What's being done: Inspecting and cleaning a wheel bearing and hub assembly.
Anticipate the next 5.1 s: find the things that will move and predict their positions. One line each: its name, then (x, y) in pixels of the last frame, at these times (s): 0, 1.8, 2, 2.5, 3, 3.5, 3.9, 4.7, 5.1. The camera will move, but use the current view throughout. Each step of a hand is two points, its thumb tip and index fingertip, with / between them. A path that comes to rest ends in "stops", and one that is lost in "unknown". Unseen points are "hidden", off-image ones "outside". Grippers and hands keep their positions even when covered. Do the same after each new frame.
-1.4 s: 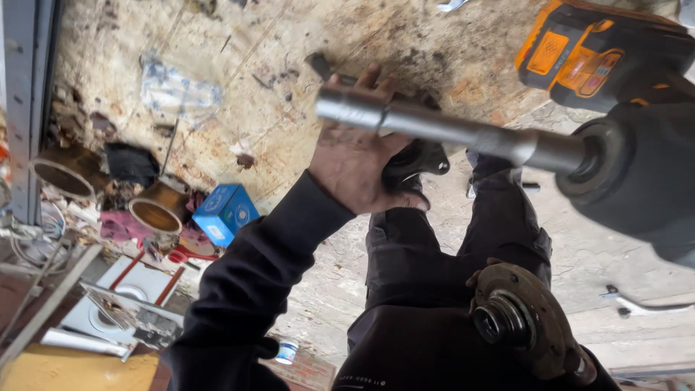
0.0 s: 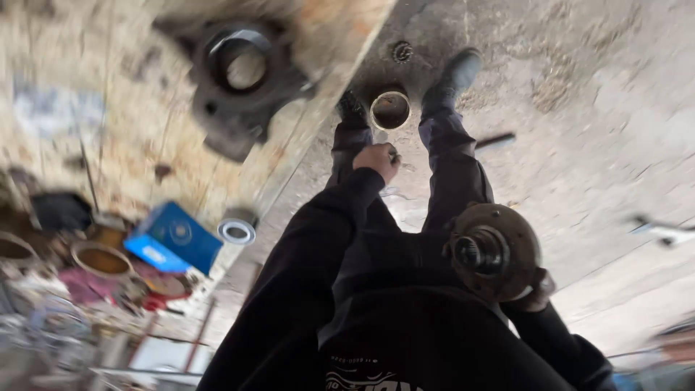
round flanged wheel hub: (494, 252) (674, 4) (647, 41) (422, 211) (409, 221) (221, 207) (221, 183) (188, 206) (188, 206)
greasy ball bearing cage: (402, 51) (413, 47) (427, 45) (585, 30) (359, 348) outside outside outside outside
left hand: (400, 156)/(393, 153) (387, 80)/(383, 70) (399, 77)/(395, 63) (489, 71)/(490, 56) (342, 270)/(346, 243) (215, 359)/(215, 350) (188, 363)/(189, 352) outside outside
right hand: (544, 279)/(486, 219) outside outside/(610, 5) (451, 220)/(429, 200) (427, 230)/(409, 193) (213, 191)/(211, 191) (202, 171)/(226, 161) outside outside

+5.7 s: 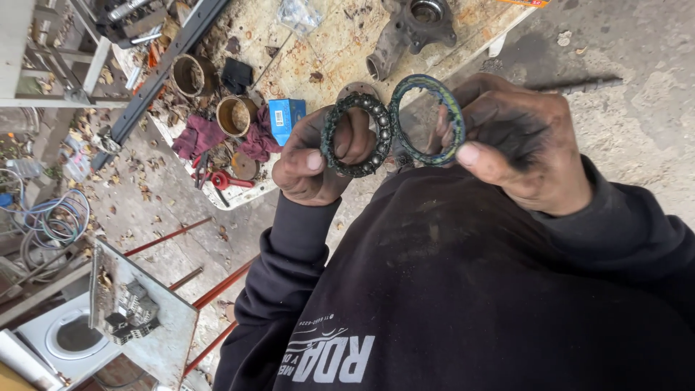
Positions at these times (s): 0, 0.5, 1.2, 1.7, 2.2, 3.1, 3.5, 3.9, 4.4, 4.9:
greasy ball bearing cage: (356, 135) (348, 148) (413, 129) (447, 113) (444, 122) (458, 120) (448, 120) (388, 151) (299, 183) (251, 184)
left hand: (312, 161)/(335, 154) (304, 168)/(324, 161) (406, 170)/(397, 154) (456, 164)/(426, 123) (473, 215)/(469, 127) (434, 218)/(414, 137) (421, 210)/(394, 105) (380, 203)/(351, 135) (308, 210)/(264, 162) (289, 191)/(252, 179)
right hand: (461, 153)/(452, 146) (475, 154)/(463, 144) (456, 153)/(439, 140) (480, 146)/(443, 87) (500, 143)/(431, 68) (528, 135)/(443, 69) (528, 132)/(435, 65) (436, 157)/(384, 111) (315, 174)/(305, 164) (333, 191)/(336, 182)

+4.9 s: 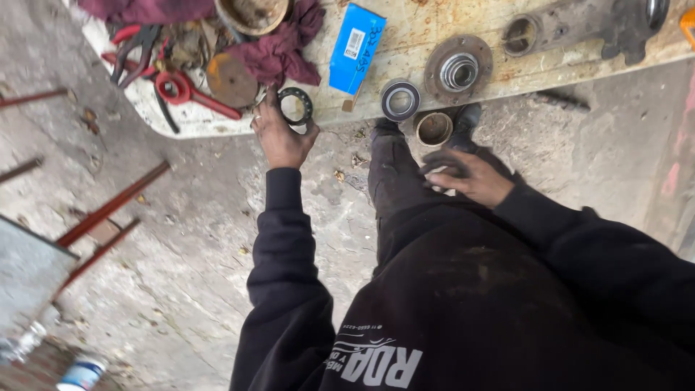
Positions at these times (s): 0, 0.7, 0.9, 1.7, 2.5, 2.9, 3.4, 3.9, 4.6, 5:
cast metal steering knuckle: (592, 27) (592, 27) (592, 27) (592, 27) (565, 24) (548, 26) (560, 15) (580, 2) (601, 11) (601, 11)
greasy ball bearing cage: (293, 106) (293, 73) hidden hidden hidden hidden hidden (326, 88) stops
left hand: (316, 127)/(272, 86) (306, 70)/(275, 46) (276, 43)/(256, 29) outside (601, 7)/outside (587, 8)/outside outside (481, 101)/(465, 93) (280, 97)/(271, 97) (280, 91)/(269, 88)
right hand: (434, 179)/(422, 161) (493, 155)/(486, 138) (525, 156)/(517, 143) (624, 78)/(611, 75) (583, 21)/(574, 39) (564, 22)/(562, 32) (585, 10)/(569, 26) outside/(604, 21) (611, 107)/(611, 111) (579, 122)/(585, 118)

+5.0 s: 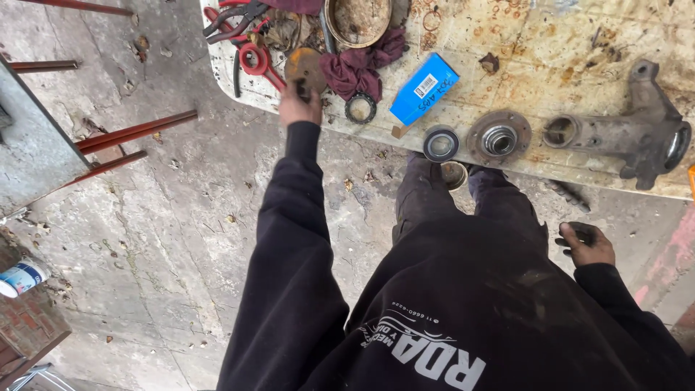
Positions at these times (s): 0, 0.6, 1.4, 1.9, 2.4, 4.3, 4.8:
steel chisel with mushroomed head: hidden hidden hidden hidden outside (394, 129) outside
maroon rag: (356, 67) (356, 67) (356, 67) (356, 67) (584, 32) outside outside
left hand: (312, 89)/(303, 82) (220, 30)/(212, 11) (308, 42)/(284, 31) (301, 22)/(285, 17) outside (418, 123)/(404, 116) outside
right hand: (564, 227)/(571, 226) (549, 242)/(559, 244) (525, 246)/(535, 246) (519, 256)/(530, 256) (617, 231)/(603, 226) outside (631, 166)/(621, 165)

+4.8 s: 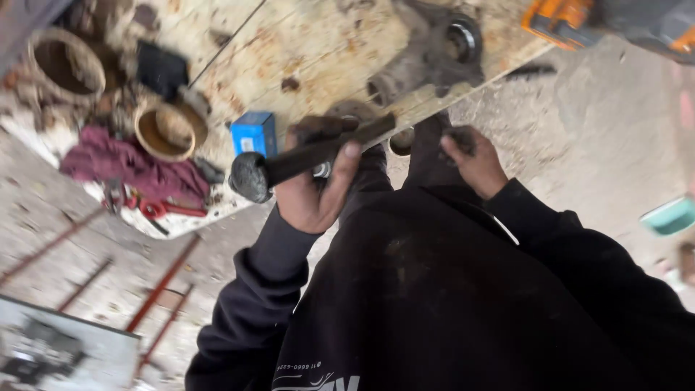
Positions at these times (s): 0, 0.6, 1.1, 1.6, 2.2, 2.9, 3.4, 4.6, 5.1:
cast metal steering knuckle: (432, 54) (450, 64) (443, 64) (446, 63) (449, 62) (444, 64) (435, 63) (412, 78) (412, 82)
steel chisel with mushroomed head: (309, 155) (426, 44) (431, 62) (423, 73) (438, 42) (360, 106) (382, 60) (185, 71) (183, 60)
left hand: (351, 143)/(337, 125) (542, 20)/(548, 3) outside (583, 0)/outside outside outside outside (230, 53)/(226, 42) (274, 41)/(269, 27)
right hand: (440, 145)/(441, 139) (511, 49)/(486, 51) (515, 43)/(477, 53) (519, 44)/(482, 54) (526, 39)/(488, 49) (520, 46)/(492, 51) (518, 45)/(485, 52) (461, 67)/(462, 67) (457, 70)/(467, 69)

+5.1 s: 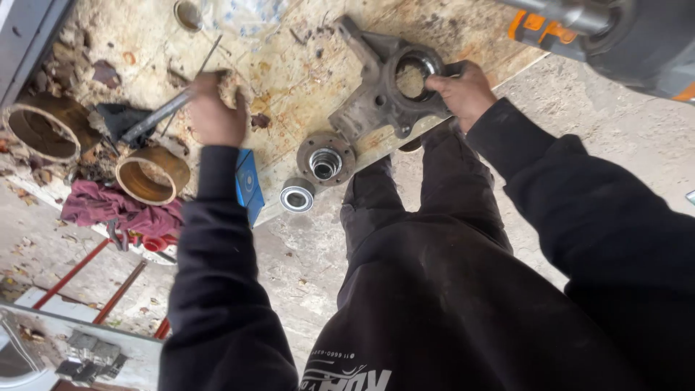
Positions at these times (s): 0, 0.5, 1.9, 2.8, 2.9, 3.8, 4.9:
cast metal steering knuckle: (391, 87) (409, 84) (438, 69) (440, 71) (444, 66) (428, 51) (358, 30)
left hand: (238, 89)/(230, 77) (391, 82)/(394, 71) (424, 48)/(404, 35) (410, 43)/(396, 31) (421, 50)/(398, 30) (414, 94)/(377, 61) (354, 78)/(311, 25)
right hand: (430, 77)/(444, 69) (421, 86)/(436, 80) (435, 57)/(453, 66) (444, 59)/(422, 61) (459, 43)/(433, 60) (441, 84)/(444, 64) (452, 108)/(446, 88)

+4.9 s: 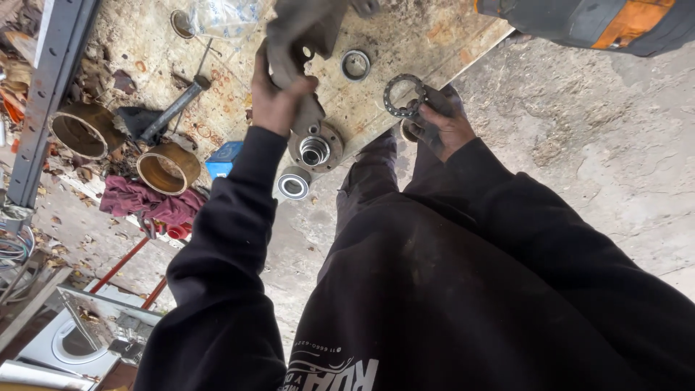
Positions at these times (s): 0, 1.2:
cast metal steering knuckle: (304, 38) (268, 80)
greasy ball bearing cage: (405, 96) (358, 99)
left hand: (313, 82)/(271, 35) (272, 147)/(268, 143)
right hand: (421, 107)/(417, 88) (393, 122)/(382, 86)

